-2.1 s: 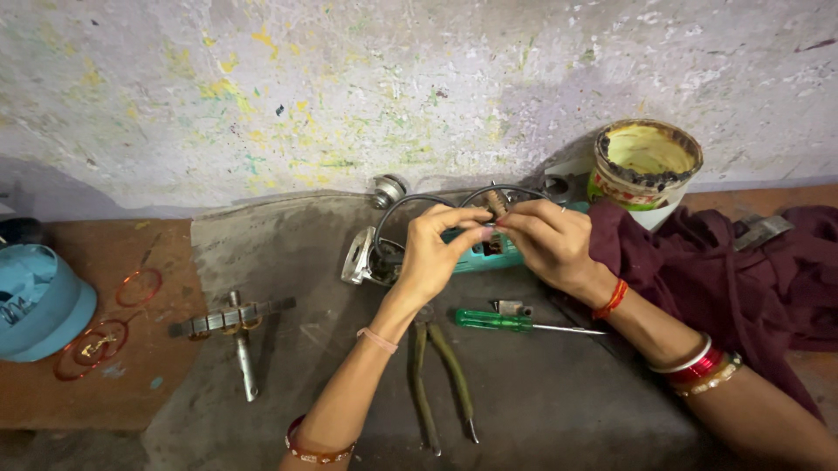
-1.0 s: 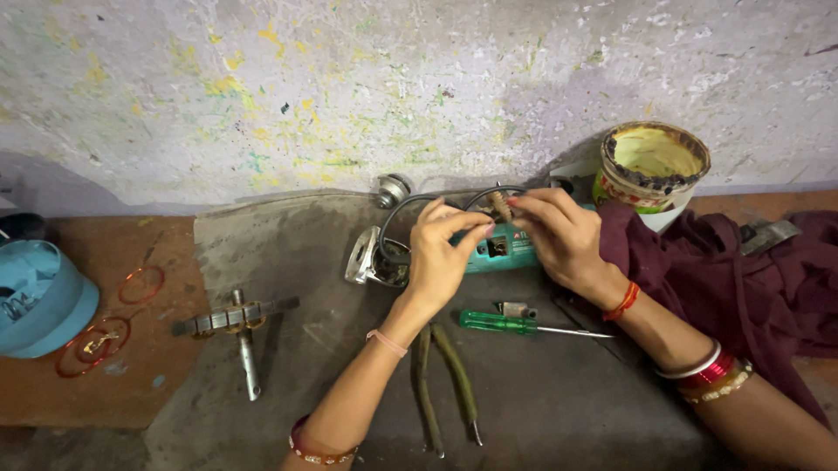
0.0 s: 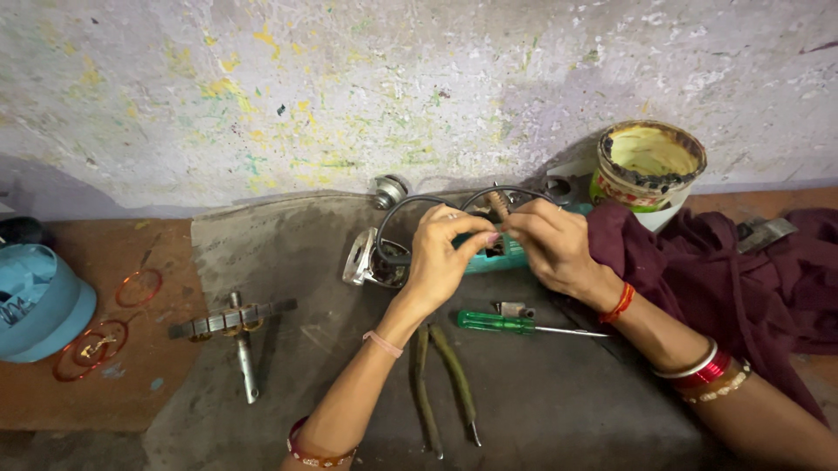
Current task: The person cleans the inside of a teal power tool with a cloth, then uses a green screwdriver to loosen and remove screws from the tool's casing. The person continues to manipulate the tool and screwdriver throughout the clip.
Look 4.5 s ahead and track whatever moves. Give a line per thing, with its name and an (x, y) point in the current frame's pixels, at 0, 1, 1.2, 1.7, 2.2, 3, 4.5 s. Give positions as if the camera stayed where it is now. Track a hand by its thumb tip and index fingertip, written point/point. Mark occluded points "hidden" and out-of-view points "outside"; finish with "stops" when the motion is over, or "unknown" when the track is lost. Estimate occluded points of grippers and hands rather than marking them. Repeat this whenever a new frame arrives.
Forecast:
green-handled screwdriver: (525, 324) (525, 324) (525, 324) (525, 324) (525, 324) (530, 328) (583, 188)
thin blue wire: (492, 232) (503, 243) (504, 244) (494, 226) (495, 223) (474, 220) (475, 247)
left hand: (492, 240)/(489, 230) (499, 244)/(496, 237) (502, 246)/(497, 240) (492, 233)/(487, 224) (495, 237)/(491, 218) (476, 223)/(476, 198) (491, 260)/(490, 232)
right hand: (513, 227)/(509, 221) (523, 233)/(519, 249) (523, 237)/(519, 250) (519, 210)/(504, 213) (512, 214)/(511, 215) (532, 345)/(517, 314) (563, 191)/(559, 189)

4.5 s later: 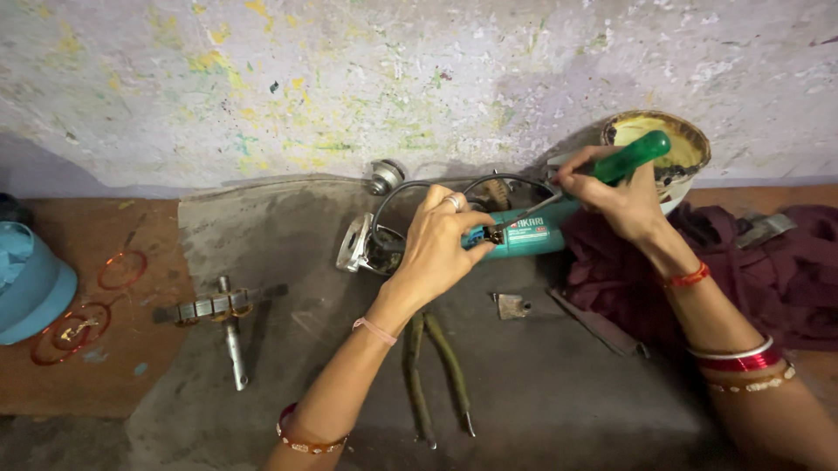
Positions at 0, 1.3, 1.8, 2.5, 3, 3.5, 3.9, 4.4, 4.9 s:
green-handled screwdriver: (589, 177) (587, 181) (579, 187) (574, 196) (579, 207) (574, 216) (583, 187) (575, 172) (585, 187)
left hand: (491, 249)/(491, 220) (483, 236)/(483, 223) stops
right hand: (568, 180)/(563, 177) (537, 181)/(547, 201) (530, 190)/(539, 205) (524, 200)/(538, 214) (530, 200)/(543, 214) (526, 206)/(543, 219) (534, 186)/(545, 206) (534, 175)/(541, 193) (536, 182)/(545, 203)

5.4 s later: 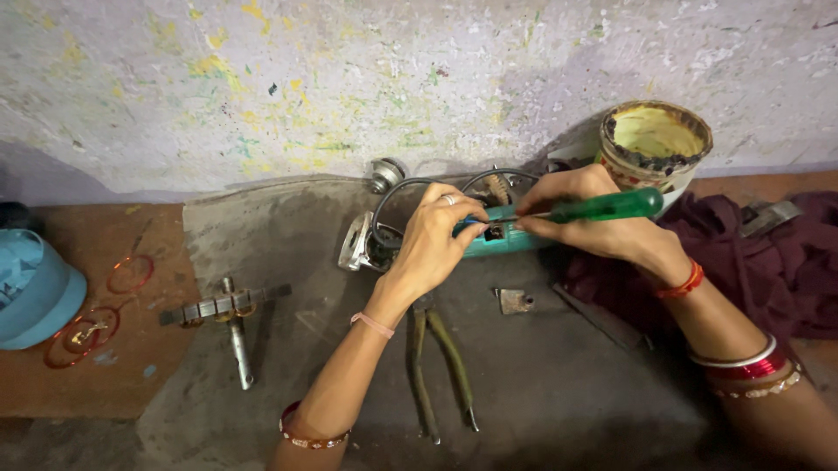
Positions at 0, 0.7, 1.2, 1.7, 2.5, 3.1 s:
green-handled screwdriver: (571, 212) (578, 204) (584, 200) (589, 209) (580, 210) (587, 202)

